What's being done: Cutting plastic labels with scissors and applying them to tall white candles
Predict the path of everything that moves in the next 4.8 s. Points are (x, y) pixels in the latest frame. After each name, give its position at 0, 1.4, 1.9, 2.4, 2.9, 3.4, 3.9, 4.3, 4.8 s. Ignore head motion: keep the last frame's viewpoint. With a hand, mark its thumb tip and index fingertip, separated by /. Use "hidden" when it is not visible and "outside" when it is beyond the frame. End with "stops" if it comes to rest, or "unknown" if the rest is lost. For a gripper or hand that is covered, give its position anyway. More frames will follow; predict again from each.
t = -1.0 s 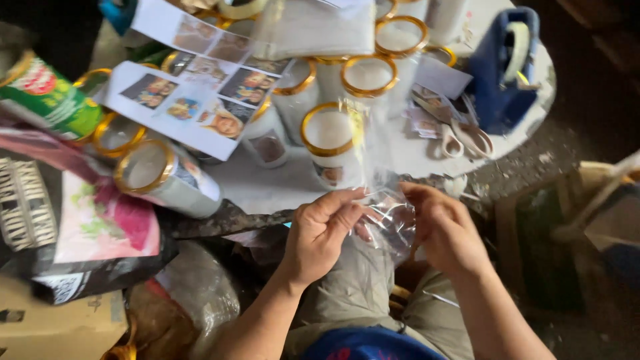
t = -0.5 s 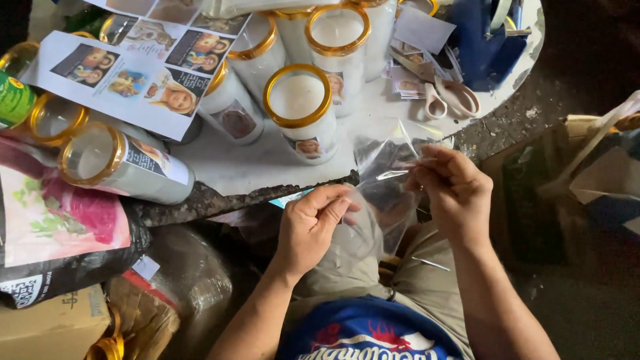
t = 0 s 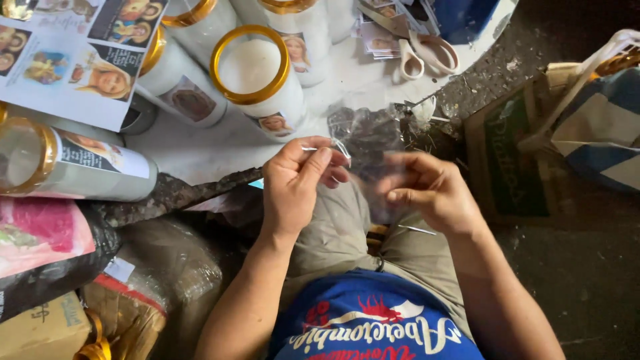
clear plastic bag: (360, 160) (347, 189) (325, 199) (352, 196) (359, 200) (356, 199) (358, 202) (358, 208) (353, 213)
white-handled scissors: (410, 42) (409, 39) (427, 54) (426, 234) (429, 259) (421, 253) (419, 247) (416, 243) (411, 237)
left hand: (326, 149)/(332, 145) (314, 167)/(318, 167) (287, 175)/(291, 179) (325, 174)/(326, 177) (332, 176)/(335, 178) (331, 178)/(332, 181) (337, 180)/(337, 187) (339, 183)/(339, 191) (348, 184)/(355, 176)
right hand: (387, 197)/(386, 162) (432, 52)/(428, 42) (446, 73)/(432, 59) (440, 277)/(420, 237) (451, 300)/(429, 259) (448, 296)/(424, 253) (444, 287)/(423, 247) (437, 279)/(418, 244) (434, 277)/(416, 236)

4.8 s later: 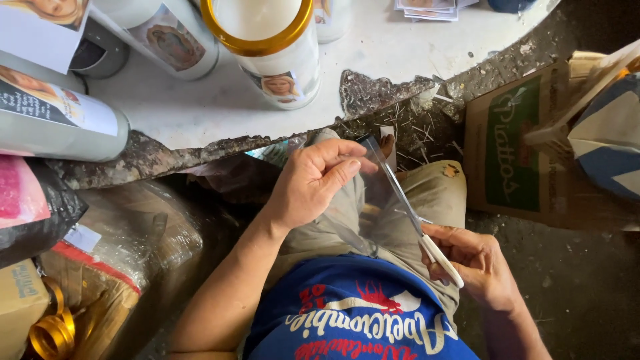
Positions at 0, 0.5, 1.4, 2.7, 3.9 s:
clear plastic bag: (360, 198) (358, 202) (359, 213) (383, 211) (414, 155)
white-handled scissors: (418, 229) (415, 225) (414, 225) (437, 177) (411, 222)
left hand: (358, 165)/(366, 156) (359, 169)/(372, 167) (367, 180)/(382, 169) (400, 208)/(415, 180) (389, 155)/(374, 169)
right hand: (434, 270)/(419, 226) (432, 263)/(417, 224) (430, 259)/(415, 223) (418, 189)/(443, 130) (440, 253)/(383, 225)

